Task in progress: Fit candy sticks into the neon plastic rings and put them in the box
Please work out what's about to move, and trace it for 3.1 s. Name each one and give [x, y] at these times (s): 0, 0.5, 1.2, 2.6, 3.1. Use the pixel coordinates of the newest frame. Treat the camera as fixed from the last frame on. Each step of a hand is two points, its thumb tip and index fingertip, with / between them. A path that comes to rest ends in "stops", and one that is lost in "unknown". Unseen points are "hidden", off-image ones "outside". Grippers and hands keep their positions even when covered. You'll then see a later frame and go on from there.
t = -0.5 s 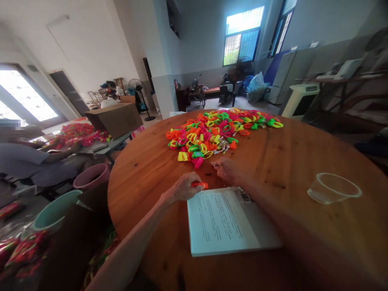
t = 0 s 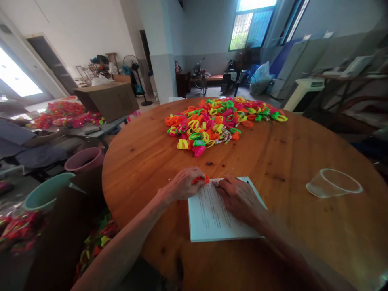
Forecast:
pink plastic ring: [199, 151] [199, 151] [199, 151] [202, 150] [200, 165]
wrapped candy stick: hidden hidden hidden [228, 150] [226, 162]
left hand: [204, 183]/[207, 183] [204, 183]/[207, 185] [205, 181]/[207, 185] [202, 151]/[198, 153] [203, 168]/[202, 170]
right hand: [219, 187]/[220, 191] [216, 187]/[214, 189] [223, 195]/[217, 196] [228, 153]/[228, 157] [228, 170]/[226, 176]

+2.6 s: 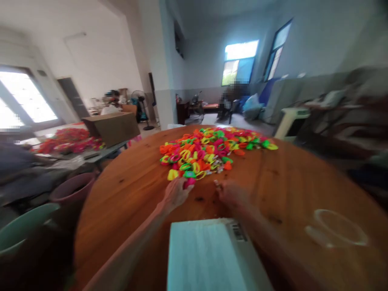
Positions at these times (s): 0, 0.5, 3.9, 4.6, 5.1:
pink plastic ring: [189, 184] [185, 203] hidden hidden hidden
yellow plastic ring: [201, 175] [201, 175] [205, 183] [197, 200] [187, 204]
wrapped candy stick: [216, 183] [212, 199] hidden hidden hidden
left hand: [189, 185]/[186, 186] [189, 207]/[187, 209] [208, 182]/[201, 191] [194, 197]/[196, 201] [184, 209]/[190, 204]
right hand: [216, 187]/[218, 190] [214, 210]/[213, 216] [223, 170]/[225, 172] [214, 182]/[212, 175] [211, 181]/[210, 177]

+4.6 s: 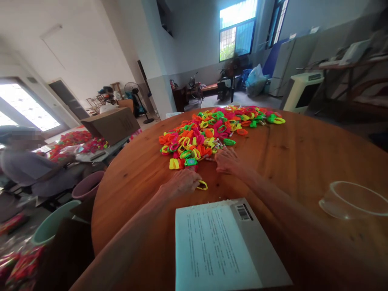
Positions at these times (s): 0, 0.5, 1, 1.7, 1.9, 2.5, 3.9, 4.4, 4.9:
yellow plastic ring: [202, 185] [191, 191] [194, 206] [194, 205] [194, 204] [197, 206] hidden hidden hidden
wrapped candy stick: hidden hidden [215, 206] [206, 208] [206, 207] [207, 209] hidden hidden hidden
left hand: [198, 183]/[201, 187] [189, 196]/[195, 190] [195, 212]/[193, 211] [197, 211]/[197, 211] stops
right hand: [219, 166]/[216, 159] [216, 165]/[214, 161] [222, 221]/[223, 226] [209, 215]/[210, 217] [208, 217]/[208, 217] [214, 224]/[212, 226] [207, 216]/[209, 213] unknown

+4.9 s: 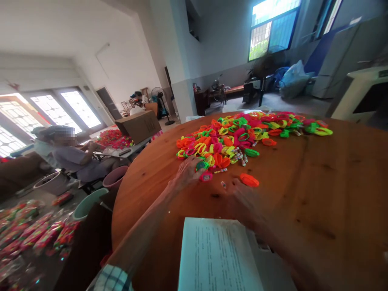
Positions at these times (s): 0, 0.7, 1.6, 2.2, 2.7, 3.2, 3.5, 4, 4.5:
green plastic ring: [202, 165] [208, 222] [208, 217] [208, 219] hidden hidden hidden hidden hidden
orange plastic ring: [249, 180] [249, 180] [249, 180] [249, 180] [249, 180] [221, 205] [208, 217] [207, 218] [210, 219]
wrapped candy stick: hidden [221, 235] [222, 224] [219, 225] hidden hidden hidden hidden hidden
left hand: [204, 171]/[204, 164] [208, 220]/[213, 219] [209, 226]/[212, 224] [208, 225]/[210, 224] unknown

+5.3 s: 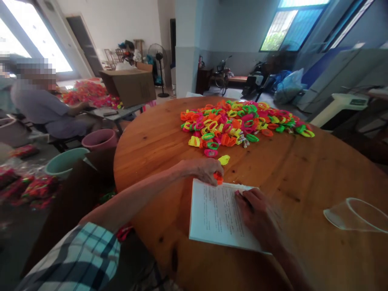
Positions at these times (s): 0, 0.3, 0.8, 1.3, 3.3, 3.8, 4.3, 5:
orange plastic ring: [218, 178] [225, 170] [209, 177] [207, 176] hidden hidden hidden hidden
yellow plastic ring: [224, 160] [224, 160] [224, 160] [224, 160] [224, 160] [225, 157] [215, 177] [215, 180]
wrapped candy stick: [238, 192] [234, 191] [223, 185] [219, 182] hidden hidden hidden hidden
wrapped candy stick: hidden hidden hidden hidden [244, 154] [247, 165] [249, 165] [227, 183]
left hand: [213, 182]/[218, 181] [226, 176]/[229, 167] [211, 182]/[214, 177] [213, 182]/[213, 179] unknown
right hand: [237, 196]/[237, 199] [236, 194]/[234, 199] [225, 189]/[226, 196] [222, 188]/[222, 195] [245, 164]/[241, 162] [253, 173]/[248, 171] [251, 171]/[248, 173] [228, 188]/[226, 188]

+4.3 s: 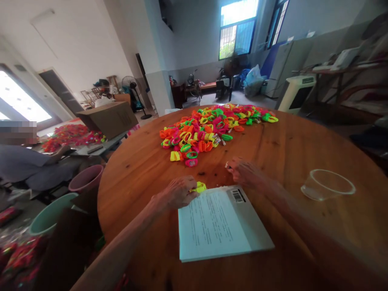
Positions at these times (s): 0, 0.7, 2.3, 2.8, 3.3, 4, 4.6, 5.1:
pink plastic ring: [192, 162] [192, 162] [192, 162] [192, 162] [192, 164] [194, 191] [188, 190] [192, 192]
wrapped candy stick: [227, 166] [209, 190] hidden hidden hidden hidden hidden hidden
wrapped candy stick: hidden hidden hidden [224, 161] [225, 166] [207, 191] [201, 192] [201, 192]
left hand: [197, 193]/[193, 194] [198, 195]/[203, 187] unknown
right hand: [231, 171]/[229, 174] [211, 195]/[210, 196] unknown

